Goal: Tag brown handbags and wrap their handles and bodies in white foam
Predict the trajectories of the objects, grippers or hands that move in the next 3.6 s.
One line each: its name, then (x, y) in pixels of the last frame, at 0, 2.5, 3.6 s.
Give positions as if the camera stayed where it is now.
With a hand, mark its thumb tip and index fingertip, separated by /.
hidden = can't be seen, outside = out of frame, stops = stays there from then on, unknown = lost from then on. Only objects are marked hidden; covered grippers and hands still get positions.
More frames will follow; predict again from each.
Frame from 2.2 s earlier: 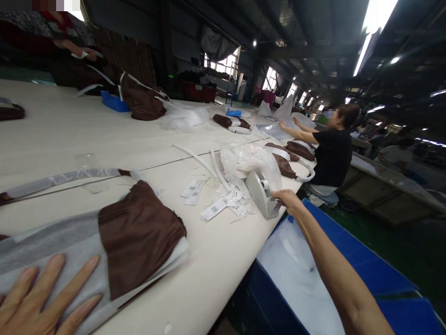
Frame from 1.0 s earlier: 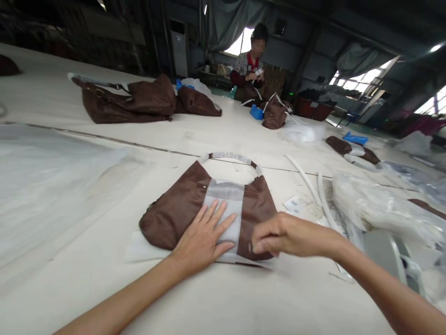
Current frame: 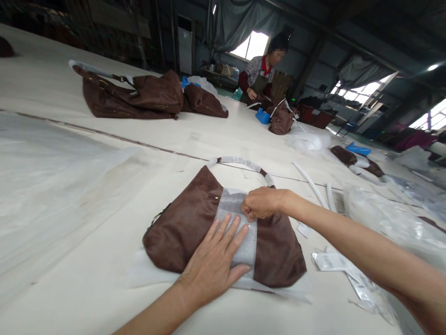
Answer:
piece of clear tape: (242, 207) (259, 222) (259, 222)
piece of clear tape: hidden (365, 293) (224, 208)
left hand: (247, 268)/(247, 230) (247, 263)/(247, 230) (242, 261)/(236, 233)
right hand: (252, 219)/(253, 220) (352, 289)/(353, 303) (233, 221)/(233, 224)

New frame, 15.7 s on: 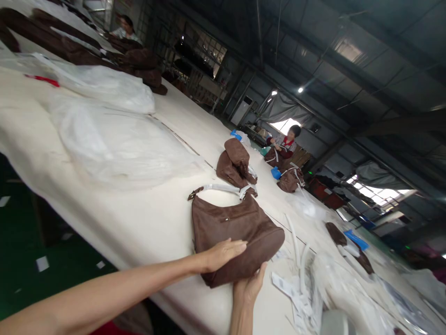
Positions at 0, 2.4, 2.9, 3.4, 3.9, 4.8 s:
brown handbag with front zipper: (233, 237) (203, 213) (211, 206) (214, 210) (216, 208) (210, 205)
white barcode hang tag: hidden (288, 246) (288, 246) (282, 244) (282, 238) (318, 220)
left hand: (243, 249)/(247, 244) (255, 230)/(242, 231) (256, 250)/(248, 249) (255, 249)/(248, 251) (257, 241)/(255, 244) (284, 228)/(284, 222)

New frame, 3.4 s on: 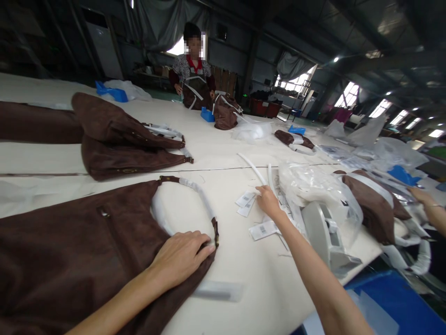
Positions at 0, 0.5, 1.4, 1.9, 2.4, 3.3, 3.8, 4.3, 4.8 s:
brown handbag with front zipper: (105, 261) (100, 259) (81, 268) (81, 268) (81, 268) (81, 268) (79, 294) (36, 313) (32, 314)
white barcode hang tag: (245, 198) (241, 194) (263, 152) (267, 156) (274, 214) (258, 278) (265, 322) outside outside
left hand: (212, 245)/(209, 248) (209, 234)/(212, 234) (228, 197)/(228, 184) (253, 193)/(249, 193) (237, 213)/(234, 213) (253, 221)/(245, 222) (222, 244)/(215, 229) (203, 248)/(204, 228) (203, 253)/(204, 225)
right hand: (259, 197)/(254, 191) (265, 181)/(260, 183) (259, 148)/(255, 151) (261, 152)/(258, 153) (269, 202)/(269, 199) (253, 236)/(253, 240) (250, 247)/(251, 250) (229, 258)/(229, 263) (228, 268)/(228, 276)

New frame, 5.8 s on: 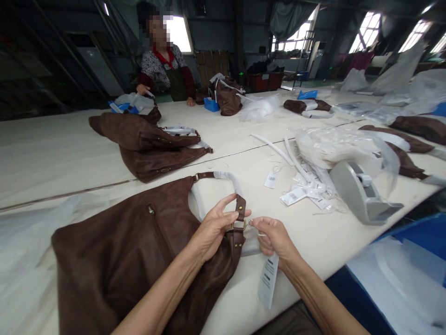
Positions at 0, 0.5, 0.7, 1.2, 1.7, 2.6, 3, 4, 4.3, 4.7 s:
brown handbag with front zipper: (139, 262) (140, 267) (140, 270) (145, 279) (145, 287) (141, 284) (144, 284) (146, 269) (148, 264) (151, 263)
white barcode hang tag: (268, 279) (263, 295) (260, 295) (260, 301) (258, 297) (260, 281) (266, 279) (283, 284) (266, 278) (258, 246)
left hand: (241, 214)/(236, 197) (243, 214)/(237, 199) (241, 217)/(237, 214) (245, 228)/(237, 222) (246, 236)/(237, 220) (243, 235)/(252, 224) (252, 228)/(258, 224) (254, 223)/(258, 224) (254, 211)/(255, 214) (247, 204)/(243, 207)
right hand: (252, 221)/(252, 227) (249, 226)/(246, 230) (246, 226)/(245, 230) (249, 228)/(248, 232) (252, 229)/(256, 227) (254, 227)/(256, 233) (260, 223)/(261, 229) (261, 225)/(262, 228) (258, 258)/(257, 225) (274, 252)/(260, 237)

